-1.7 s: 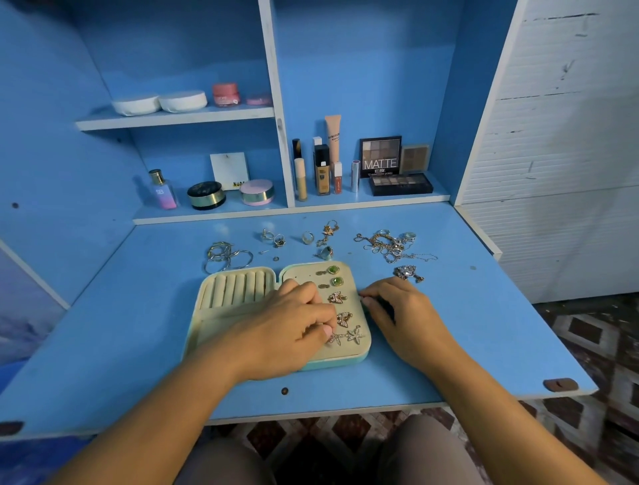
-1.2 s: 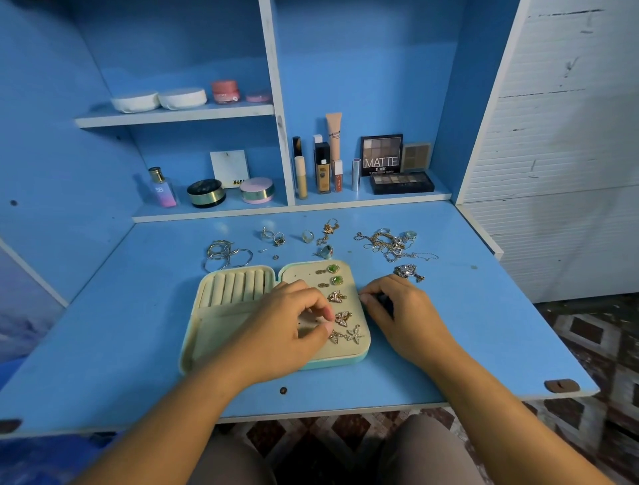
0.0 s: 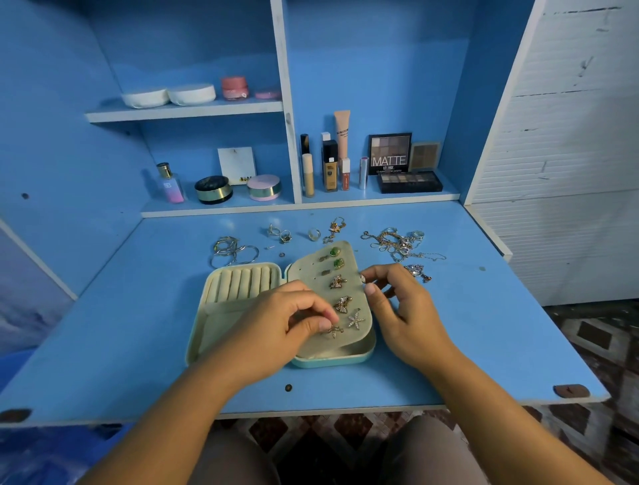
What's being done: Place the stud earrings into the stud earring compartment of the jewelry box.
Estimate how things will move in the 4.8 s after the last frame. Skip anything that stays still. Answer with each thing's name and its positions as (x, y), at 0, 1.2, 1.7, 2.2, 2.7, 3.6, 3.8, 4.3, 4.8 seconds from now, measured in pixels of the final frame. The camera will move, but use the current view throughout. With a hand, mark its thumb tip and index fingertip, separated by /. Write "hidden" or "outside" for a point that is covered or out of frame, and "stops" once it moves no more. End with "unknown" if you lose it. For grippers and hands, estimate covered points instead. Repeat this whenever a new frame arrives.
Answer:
jewelry box's hinged earring panel: (329, 298) (282, 285) (273, 287) (269, 287) (271, 285) stops
tiny metal earring back: hidden hidden hidden (324, 253) (324, 253) (322, 250) (313, 229) (280, 310) (280, 312)
left hand: (330, 321)/(341, 321) (293, 336)/(285, 311) (284, 333)/(274, 316) (281, 341)/(273, 316) (280, 339)/(272, 319) (280, 338)/(271, 318) (279, 339)/(272, 317) (282, 340)/(274, 316) (281, 338)/(275, 313)
right hand: (366, 282)/(360, 278) (298, 282)/(283, 253) (368, 242)/(362, 238) (345, 242)/(343, 238) (320, 241)/(315, 238) (319, 244)/(316, 241) (317, 230)/(314, 231) (283, 315)/(285, 308) (283, 317)/(281, 315)

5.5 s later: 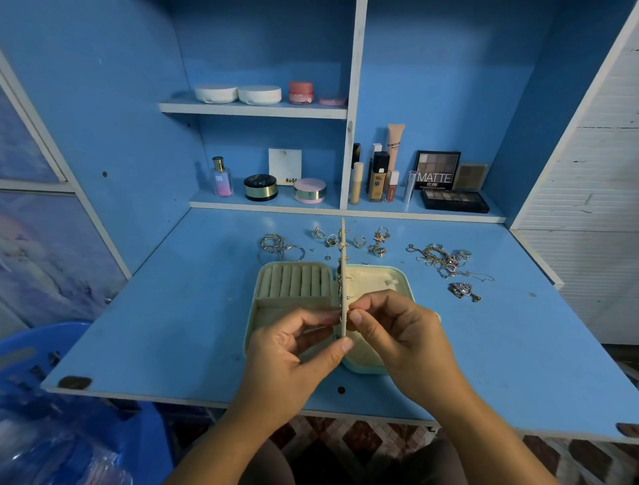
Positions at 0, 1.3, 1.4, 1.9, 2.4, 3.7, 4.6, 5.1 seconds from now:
jewelry box's hinged earring panel: (343, 287) (346, 288) (347, 288) (346, 287) (346, 287) (348, 288) (375, 296) (385, 310)
silver starfish earring: hidden hidden hidden hidden hidden hidden (382, 320) (400, 344)
left hand: (348, 344)/(341, 315) (350, 342)/(345, 314) (350, 341)/(345, 316) (350, 342)/(345, 311) (351, 343)/(345, 310) (350, 344)/(347, 314) (367, 351)/(370, 318) (373, 359)/(372, 319)
right hand: (352, 314)/(348, 313) (354, 320)/(349, 310) (353, 321)/(348, 311) (355, 318)/(351, 315) (354, 321)/(348, 315) (355, 315)/(350, 310) (394, 331)/(402, 273) (415, 357)/(418, 303)

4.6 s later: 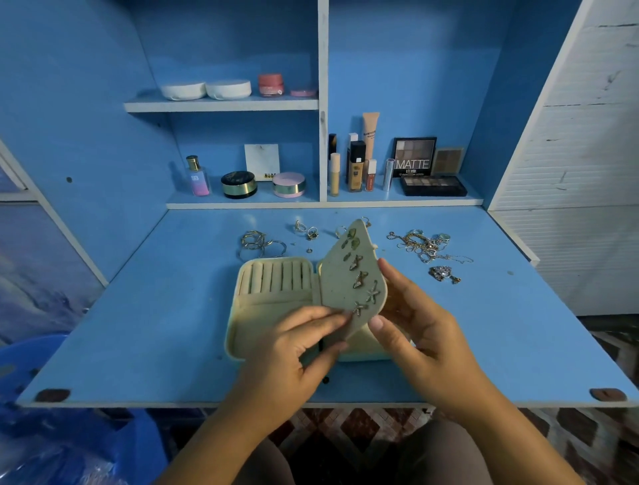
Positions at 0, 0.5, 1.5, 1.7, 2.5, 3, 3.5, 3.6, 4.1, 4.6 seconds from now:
jewelry box's hinged earring panel: (352, 285) (365, 298) (362, 307) stops
silver starfish earring: (360, 308) (382, 326) stops
small round stud earring: (310, 250) (310, 250) (310, 250) (311, 248) (349, 273) (347, 283) (351, 278) (351, 278) (350, 280) hidden
left hand: (347, 339)/(349, 307) (353, 347)/(352, 308) (306, 249)/(307, 243) (312, 248)/(312, 244) (349, 273)/(349, 272) (343, 277)/(346, 279) (347, 266)/(352, 271) (351, 265)/(355, 268) (350, 267)/(351, 269) (377, 338)/(356, 269)
right hand: (370, 317)/(376, 260) (394, 342)/(396, 289) (400, 292)/(387, 277) (399, 293)/(387, 278) (402, 293)/(393, 280) (405, 294)/(393, 286) (405, 293)/(394, 286) (403, 292)/(393, 286) (410, 288)/(395, 285) (401, 295)/(400, 301)

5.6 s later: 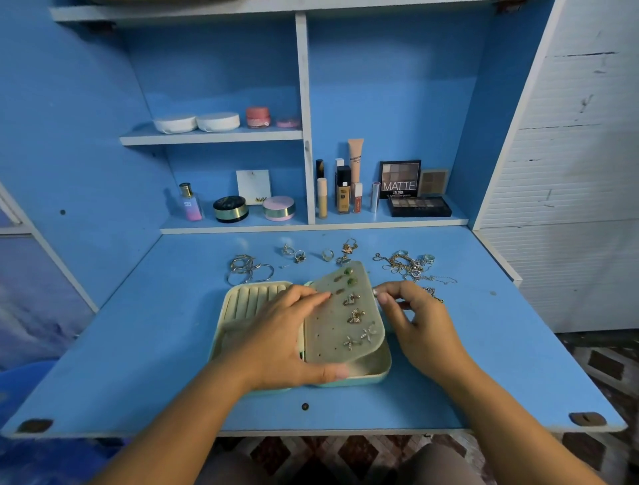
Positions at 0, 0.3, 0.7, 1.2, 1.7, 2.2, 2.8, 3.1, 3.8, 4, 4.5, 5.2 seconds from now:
jewelry box's hinged earring panel: (342, 317) (316, 307) (316, 305) stops
tiny metal earring back: hidden hidden hidden (346, 276) (339, 296) (352, 299) (345, 307) (348, 302) (345, 311) (336, 286) (331, 289) (344, 306)
left hand: (349, 375)/(334, 288) (325, 359)/(317, 281) (322, 356)/(314, 281) (319, 359)/(312, 283) (317, 359)/(313, 282) (320, 357)/(314, 284) (319, 355)/(314, 284) stops
right hand: (380, 293)/(369, 295) (339, 303)/(322, 273) (374, 270)/(363, 267) (348, 274)/(345, 274) (341, 297)/(338, 295) (356, 299)/(348, 294) (349, 303)/(343, 303) (354, 297)/(347, 296) (346, 300)/(348, 302) (339, 284)/(339, 289) (333, 286)/(332, 293) (347, 304)/(342, 302)

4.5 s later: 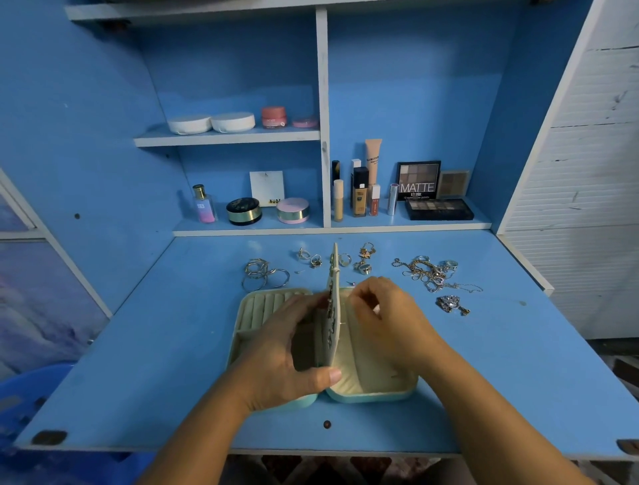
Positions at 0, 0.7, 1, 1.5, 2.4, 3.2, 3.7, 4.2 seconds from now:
jewelry box's hinged earring panel: (332, 312) (333, 313) (334, 312) (336, 313) (335, 313) (333, 313) (336, 313) (365, 329)
tiny metal earring back: (351, 297) (365, 315) (363, 318) (348, 297) (347, 300) (343, 295) hidden hidden
left hand: (340, 368)/(335, 297) (340, 367)/(332, 296) (342, 367)/(334, 295) (340, 370)/(335, 294) (340, 371)/(335, 295) (340, 371)/(336, 294) (344, 372)/(337, 293) (363, 395)/(346, 306)
right hand: (354, 295)/(353, 302) (368, 313)/(362, 310) (363, 309)/(363, 310) (344, 295)/(336, 305) (336, 293)/(326, 308) (337, 294)/(335, 297) (365, 289)/(351, 265) (399, 356)/(393, 301)

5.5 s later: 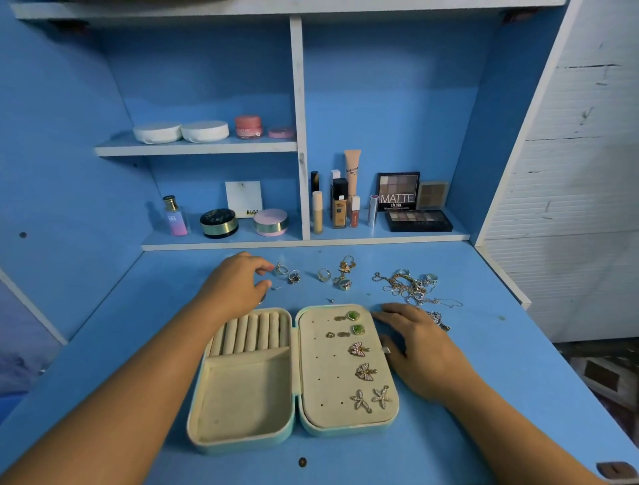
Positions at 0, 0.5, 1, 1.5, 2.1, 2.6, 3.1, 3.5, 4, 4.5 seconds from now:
small round stud earring: hidden hidden (298, 279) (299, 278) (303, 299) (318, 344) (322, 343) (344, 344) (337, 344) (329, 343)
ring with dark stone: (293, 277) (296, 275) (298, 264) stops
left hand: (268, 281)/(272, 266) (295, 268)/(295, 272) (297, 252)/(296, 260) (301, 266)/(300, 266) (301, 301)/(301, 303) (318, 348)/(319, 345) (327, 344)/(328, 333) (347, 341)/(355, 321) (337, 343)/(335, 345) (326, 343)/(335, 338)
right hand: (378, 334)/(369, 306) (378, 335)/(369, 307) (379, 337)/(369, 309) (378, 334)/(369, 308) (379, 334)/(371, 309) (391, 336)/(376, 330) (382, 349)/(380, 345) (383, 349)/(385, 354) stops

